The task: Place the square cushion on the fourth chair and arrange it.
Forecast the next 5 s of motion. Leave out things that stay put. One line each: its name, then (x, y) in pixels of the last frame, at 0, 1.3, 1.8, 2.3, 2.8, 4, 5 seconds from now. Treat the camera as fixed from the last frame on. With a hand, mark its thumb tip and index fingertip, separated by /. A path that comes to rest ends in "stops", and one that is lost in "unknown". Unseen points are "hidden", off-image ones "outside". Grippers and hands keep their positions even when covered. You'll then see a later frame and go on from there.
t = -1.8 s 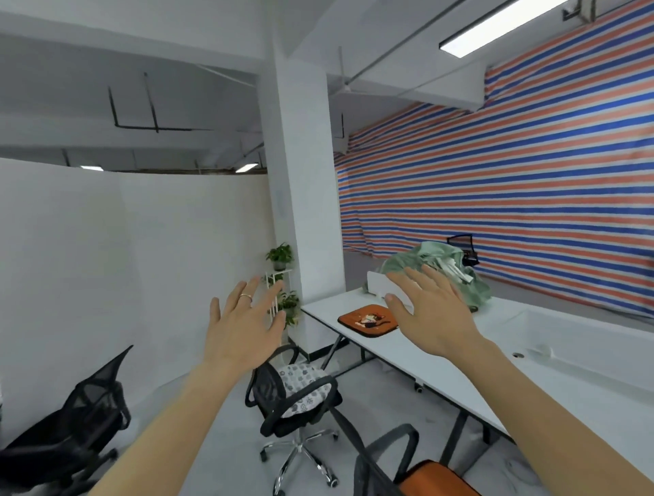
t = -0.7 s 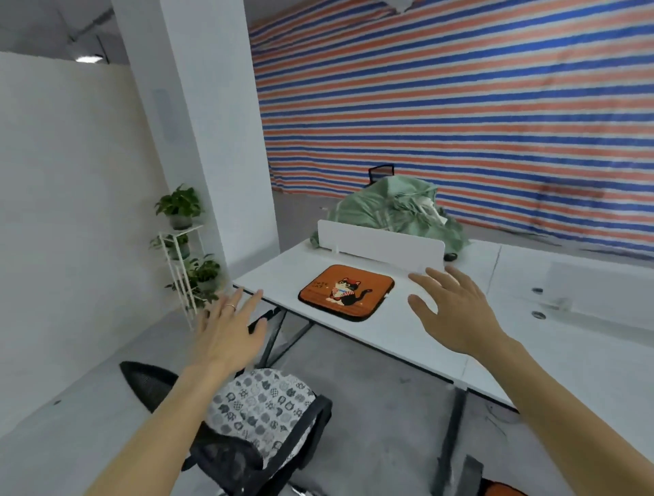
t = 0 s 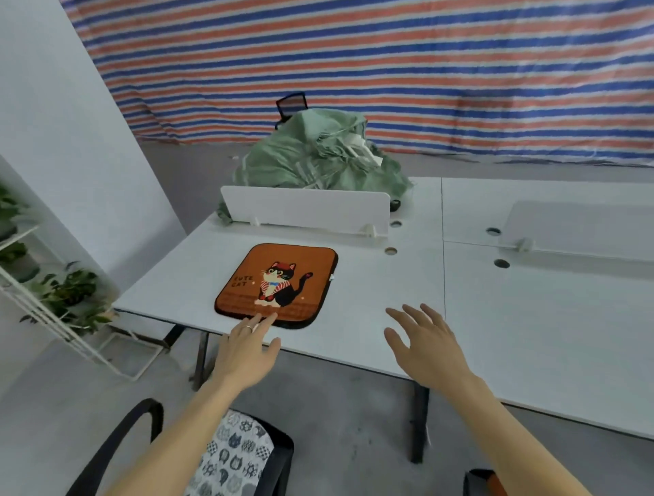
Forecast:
orange square cat cushion: (277, 283) (277, 283) (279, 279) (305, 256) (342, 295) (361, 296) hidden
left hand: (278, 336)/(273, 310) (311, 317)/(302, 311) (302, 302)/(303, 297) (327, 251)/(338, 248) (379, 318)/(386, 314) (312, 272)/(311, 278) outside
right hand: (390, 326)/(388, 304) (384, 316)/(394, 301) (384, 314)/(394, 301) (381, 292)/(392, 303) (395, 306)/(394, 319) (415, 302)/(413, 309) unknown

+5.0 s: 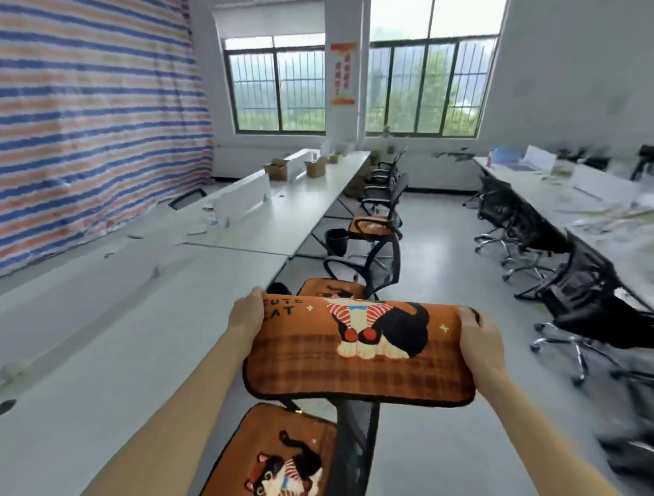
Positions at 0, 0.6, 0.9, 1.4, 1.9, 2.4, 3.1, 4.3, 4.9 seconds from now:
orange square cat cushion: (360, 332) (489, 251) (477, 207) (472, 170) (457, 147) (450, 136) (452, 137) (429, 136) (394, 144)
left hand: (260, 293)/(265, 308) (393, 209)/(391, 230) (402, 189)/(402, 204) (418, 158)/(418, 170) (416, 141)/(416, 151) (421, 130)/(420, 137) (428, 134)/(427, 140) (410, 134)/(410, 139) (378, 142)/(380, 144)
right hand: (464, 304)/(457, 310) (583, 238)/(570, 254) (549, 195)/(541, 209) (523, 166)/(517, 176) (495, 144)/(490, 152) (482, 136)/(478, 144) (475, 135)/(473, 140) (442, 135)/(441, 138) (401, 139)/(401, 143)

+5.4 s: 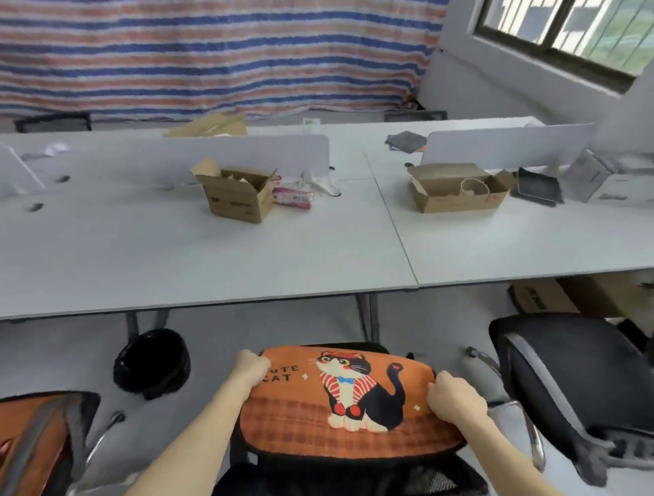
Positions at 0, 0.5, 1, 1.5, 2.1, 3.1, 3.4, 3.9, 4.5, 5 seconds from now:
orange square cat cushion: (347, 397) (334, 391) (344, 394) (341, 400) (335, 409) stops
left hand: (265, 369)/(263, 369) (265, 386)/(268, 391) (298, 405)/(288, 400) (288, 403)/(281, 406) (280, 411)/(271, 412) (313, 367)/(302, 349) (309, 385)/(298, 369) (305, 415)/(294, 394) (338, 439)/(301, 423) (343, 443)/(299, 428)
right hand: (432, 379)/(440, 382) (399, 373)/(402, 367) (391, 399)/(393, 391) (392, 406)/(397, 398) (392, 416)/(397, 410) (357, 350)/(369, 338) (351, 376)/(362, 358) (357, 405)/(369, 383) (357, 422)/(390, 421) (357, 425)/(389, 423)

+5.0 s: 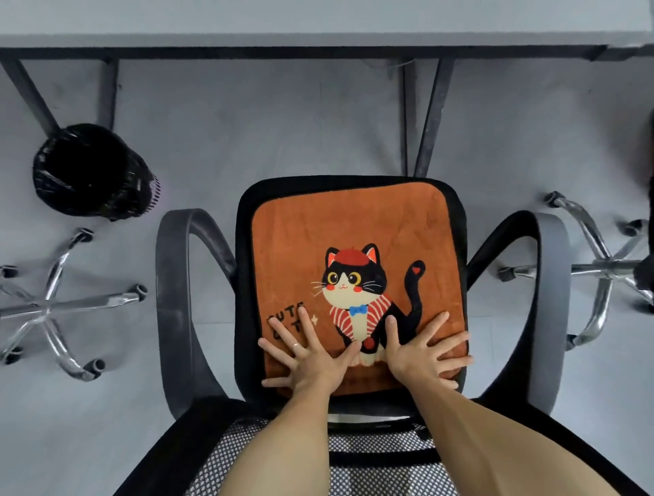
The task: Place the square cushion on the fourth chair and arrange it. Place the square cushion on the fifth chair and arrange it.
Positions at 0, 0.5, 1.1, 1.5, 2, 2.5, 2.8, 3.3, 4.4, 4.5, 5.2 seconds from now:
orange square cat cushion: (358, 289) (355, 294) (356, 292) (358, 288) (356, 284) (357, 283) (358, 283) (357, 282) outside stops
left hand: (365, 339)/(297, 309) (283, 307)/(257, 285) (258, 299)/(258, 283) (265, 294)/(261, 276) (263, 293)/(260, 272) (262, 292)/(260, 267) stops
right hand: (390, 315)/(443, 315) (433, 320)/(462, 306) (462, 305)/(465, 303) (460, 301)/(466, 300) (458, 298)/(463, 297) (460, 297)/(464, 297) stops

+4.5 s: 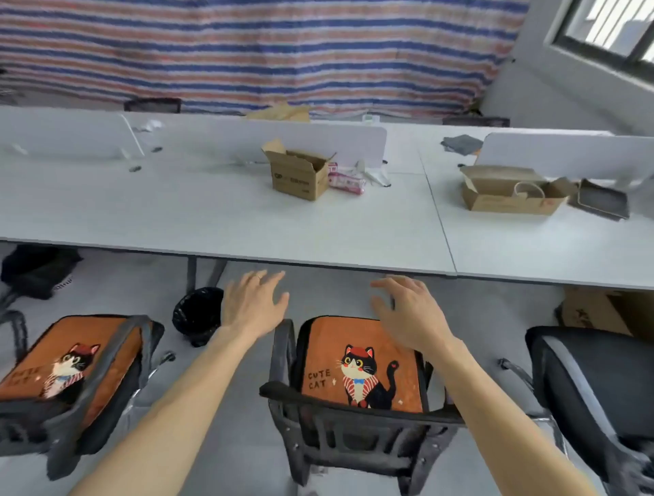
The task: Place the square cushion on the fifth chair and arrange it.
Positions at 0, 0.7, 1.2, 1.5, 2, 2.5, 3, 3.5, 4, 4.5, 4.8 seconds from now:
left hand: (286, 291)/(280, 269) outside unknown
right hand: (376, 296)/(372, 281) outside outside outside outside outside outside outside outside outside outside

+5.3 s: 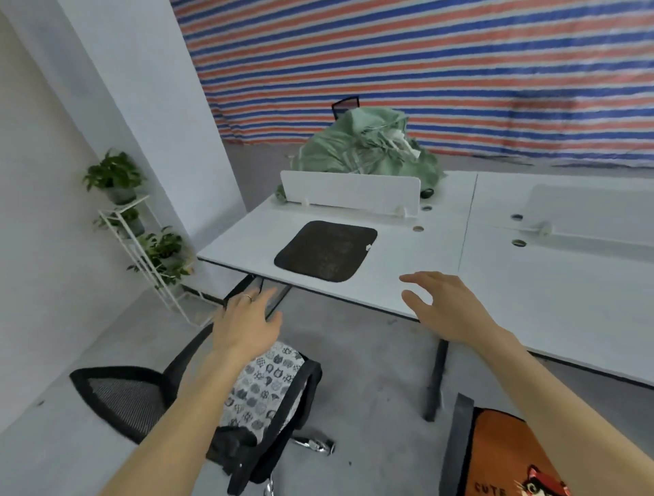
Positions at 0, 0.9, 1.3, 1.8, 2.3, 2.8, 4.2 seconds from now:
orange square cat cushion with black underside: (326, 250) (326, 250) (326, 250) (323, 250) (330, 242) (354, 233) (374, 271)
left hand: (277, 309)/(273, 286) (339, 265)/(339, 258) (347, 270)/(342, 258) (346, 275)/(339, 263) (349, 240)/(349, 237) (335, 221)/(336, 220) (334, 257)/(335, 261)
right hand: (407, 291)/(400, 276) (390, 266)/(394, 263) (395, 272)/(406, 266) (396, 277)/(413, 270) (395, 280)/(413, 271) (407, 243)/(412, 268) (414, 270)/(415, 271)

